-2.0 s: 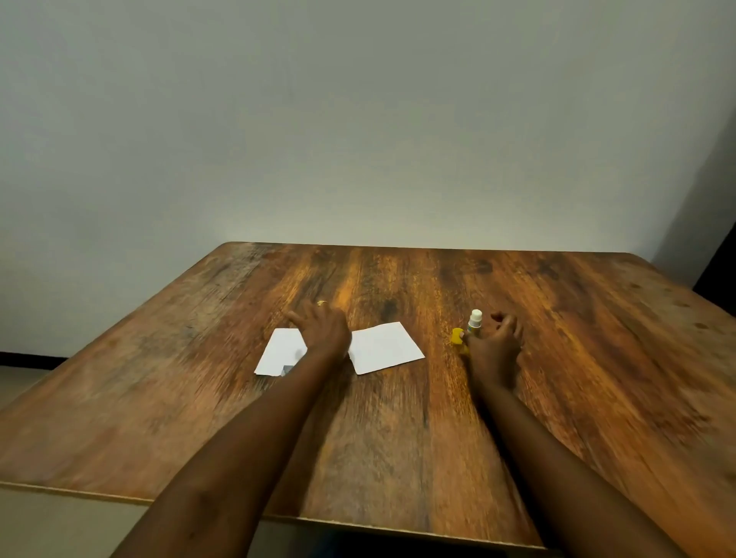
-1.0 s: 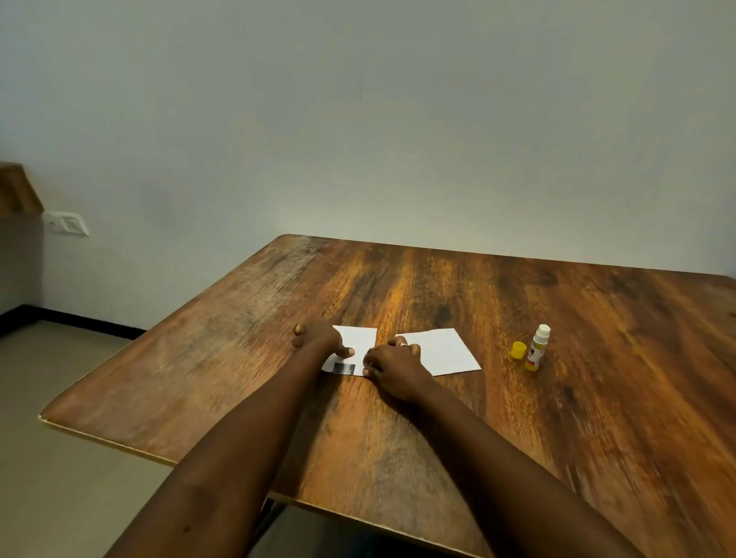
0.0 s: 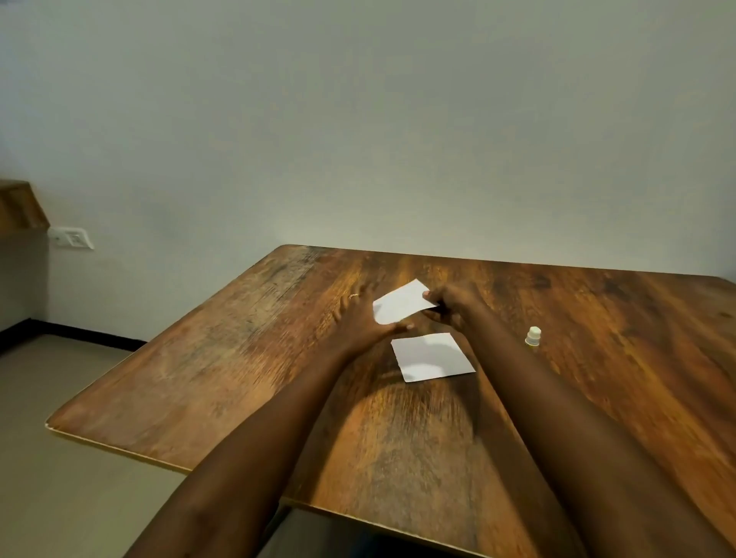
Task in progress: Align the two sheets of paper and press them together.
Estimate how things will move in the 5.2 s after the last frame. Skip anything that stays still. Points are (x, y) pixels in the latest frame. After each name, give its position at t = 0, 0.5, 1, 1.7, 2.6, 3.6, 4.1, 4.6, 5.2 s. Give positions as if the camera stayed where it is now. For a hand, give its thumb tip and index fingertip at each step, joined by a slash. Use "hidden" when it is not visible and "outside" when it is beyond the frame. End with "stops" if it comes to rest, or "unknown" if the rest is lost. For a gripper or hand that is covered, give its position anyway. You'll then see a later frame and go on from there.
white paper sheet with a printed mark: (403, 301) (423, 315) (430, 336) (434, 344) stops
left hand: (405, 318)/(372, 284) (394, 322)/(394, 327) (399, 333)/(393, 339) (403, 345)/(399, 348) (403, 352)/(396, 350) (403, 354)/(397, 351) stops
right hand: (423, 299)/(424, 298) (454, 319)/(455, 322) (458, 339)/(465, 342) (461, 350)/(472, 353) (462, 352)/(474, 354) (460, 357)/(472, 356) (460, 357)/(472, 356) (461, 357)/(470, 355) (464, 348)/(468, 350)

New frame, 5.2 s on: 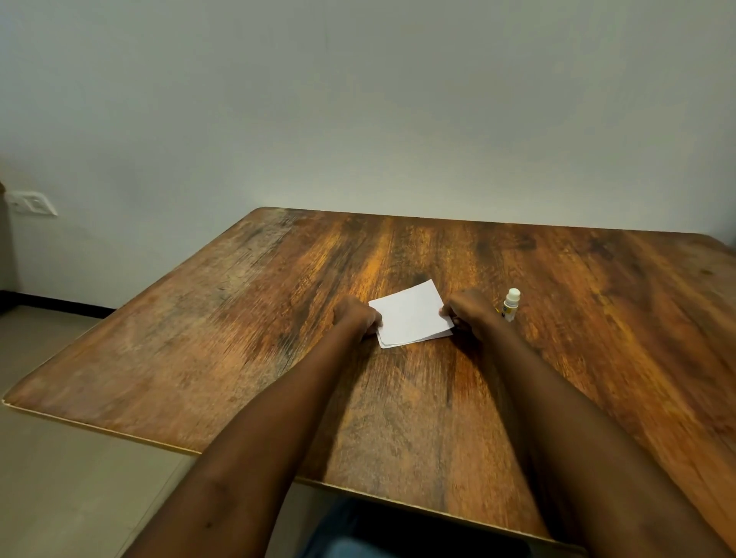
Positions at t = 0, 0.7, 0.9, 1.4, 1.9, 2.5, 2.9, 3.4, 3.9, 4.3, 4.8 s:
left hand: (382, 324)/(373, 321) (380, 323)/(370, 320) (380, 323)/(371, 320) (377, 319)/(365, 312) (375, 319)/(362, 309) (377, 323)/(369, 312) (375, 324)/(374, 313) (391, 318)/(385, 304) (388, 322)/(379, 304) (389, 322)/(372, 312) (382, 312)/(371, 304)
right hand: (443, 312)/(446, 314) (438, 316)/(446, 318) (440, 318)/(447, 318) (439, 317)/(448, 315) (439, 318)/(449, 316) (437, 321)/(448, 317) (439, 319)/(442, 311) (413, 310)/(405, 296) (409, 310)/(410, 303) (429, 302)/(431, 304) (405, 311)/(406, 299)

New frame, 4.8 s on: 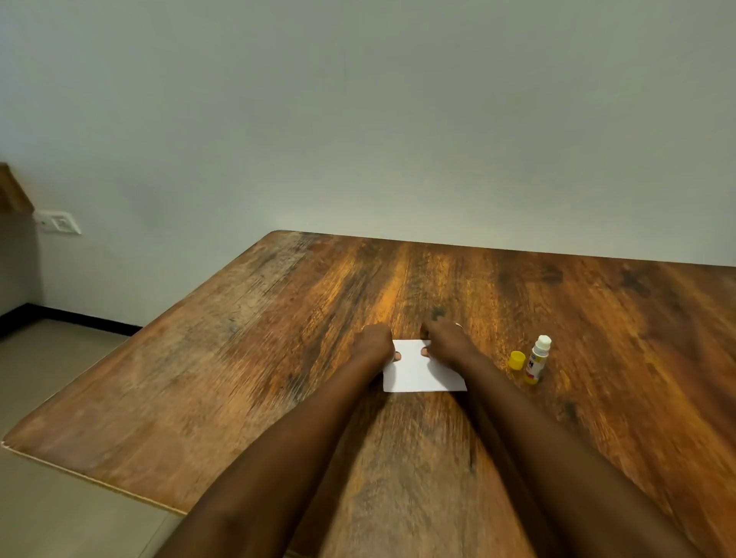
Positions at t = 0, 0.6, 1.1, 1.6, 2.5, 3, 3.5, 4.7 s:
white paper sheet with a printed mark: (419, 367) (426, 369) (424, 366) (427, 362) (419, 363) (409, 357) (406, 362) (401, 364)
left hand: (397, 352)/(386, 342) (388, 339)/(385, 337) (390, 328)/(389, 333) (387, 329)/(393, 337) (381, 325)/(383, 329) (365, 322)/(364, 322) (399, 326)/(392, 307) (405, 312)/(406, 317)
right hand: (422, 351)/(423, 337) (430, 345)/(425, 336) (418, 336)/(415, 333) (406, 325)/(402, 328) (422, 330)/(422, 328) (427, 326)/(434, 325) (421, 324)/(429, 327) (416, 325)/(417, 325)

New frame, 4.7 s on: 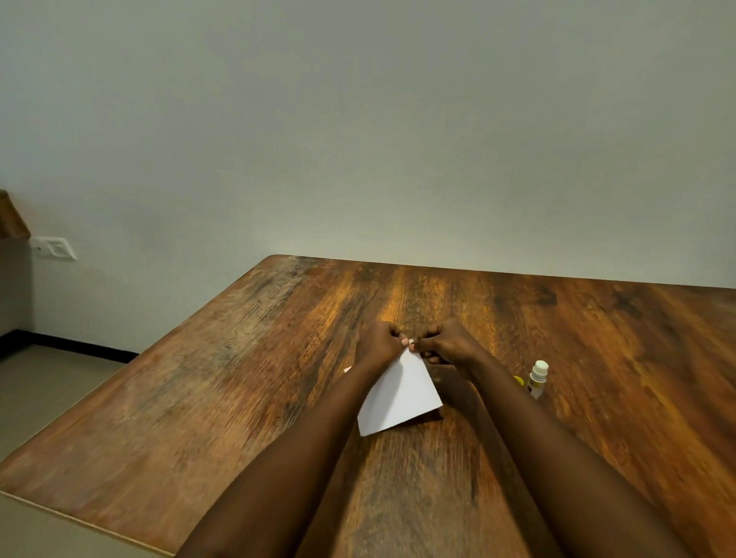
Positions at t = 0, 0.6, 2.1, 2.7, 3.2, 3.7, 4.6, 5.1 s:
white paper sheet with a printed mark: (399, 391) (388, 374) (387, 382) (390, 379) (380, 372) (385, 375) (388, 360) (378, 369)
left hand: (403, 338)/(404, 343) (375, 321)/(379, 329) (398, 323)/(402, 329) (382, 326)/(390, 327) (355, 318)/(356, 323) (353, 327)/(348, 316) (393, 308)/(396, 322) (373, 305)/(370, 311)
right hand: (413, 351)/(415, 351) (417, 355)/(421, 362) (403, 345)/(405, 344) (403, 353)/(408, 360) (407, 367)/(411, 371) (413, 354)/(412, 356) (412, 347)/(411, 352) (425, 363)/(421, 368)

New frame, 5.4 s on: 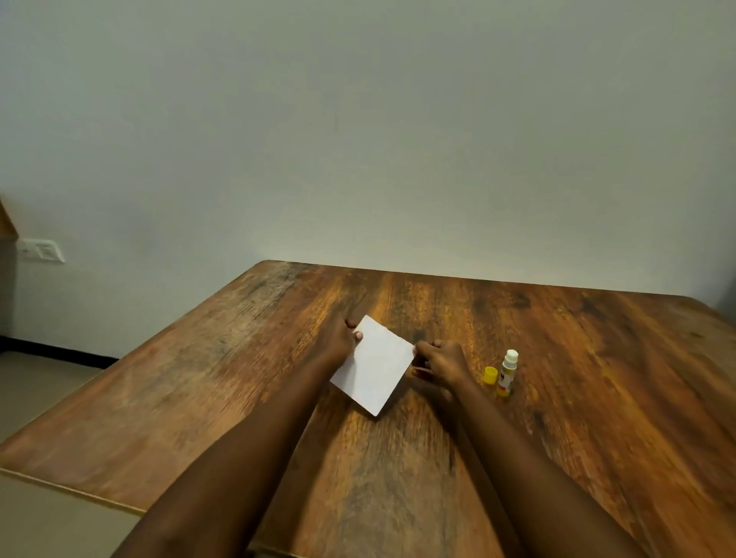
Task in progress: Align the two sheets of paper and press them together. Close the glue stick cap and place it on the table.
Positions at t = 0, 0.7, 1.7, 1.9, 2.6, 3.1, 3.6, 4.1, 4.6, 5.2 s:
white paper sheet with a printed mark: (373, 365) (377, 343) (402, 343) stops
glue stick: (506, 374) (506, 374) (507, 369) (502, 359) (447, 309) (433, 299) (428, 297) (420, 305) (426, 305) (426, 305)
left hand: (357, 328)/(354, 325) (357, 354)/(344, 347) (503, 380)/(505, 372) (498, 363)/(498, 359) (445, 314)/(454, 315) (432, 304)/(434, 306) (429, 296)/(433, 302) (420, 304)/(428, 307) (430, 304)/(424, 300) (430, 305)/(424, 304)
right hand: (414, 350)/(412, 356) (405, 342)/(401, 347) (524, 390)/(515, 395) (515, 370)/(509, 366) (439, 333)/(444, 336) (428, 320)/(427, 325) (427, 315)/(421, 319) (419, 318)/(413, 321) (415, 321)/(430, 325) (415, 323)/(423, 328)

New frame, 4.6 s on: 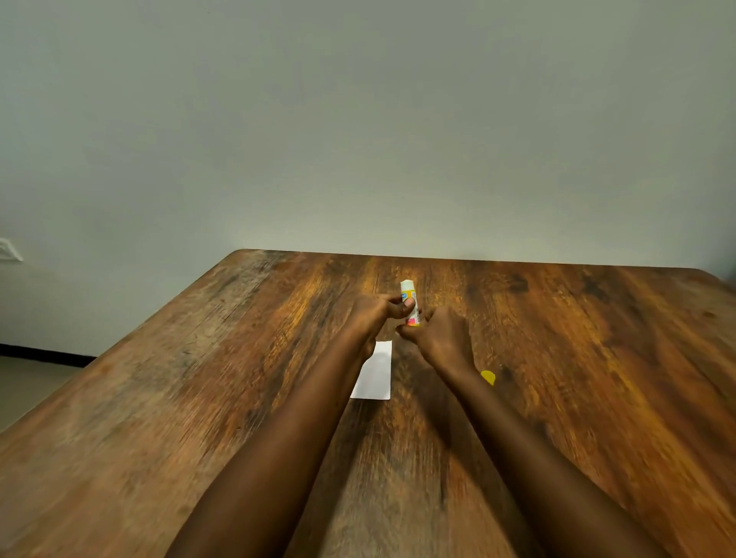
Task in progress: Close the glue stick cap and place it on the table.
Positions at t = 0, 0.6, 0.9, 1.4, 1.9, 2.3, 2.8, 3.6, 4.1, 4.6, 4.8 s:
glue stick: (409, 304) (410, 304) (409, 307) (410, 305) (408, 306) (409, 308) (408, 305) (416, 313) (425, 321) (432, 332) (427, 329)
left hand: (414, 303)/(408, 297) (414, 305)/(408, 301) (411, 307)/(408, 305) (412, 305)/(407, 304) (407, 305)/(407, 309) (411, 303)/(409, 307) (410, 305)/(405, 306) (419, 308)/(414, 307) (432, 319)/(427, 322) (443, 327)/(433, 330) (435, 324)/(427, 325)
right hand: (398, 324)/(415, 326) (398, 326)/(408, 330) (400, 332)/(405, 334) (401, 332)/(406, 332) (404, 330)/(402, 332) (404, 325)/(401, 329) (398, 328)/(400, 331) (413, 335)/(409, 344) (416, 348)/(423, 356) (418, 361)/(438, 366) (445, 367)/(454, 350)

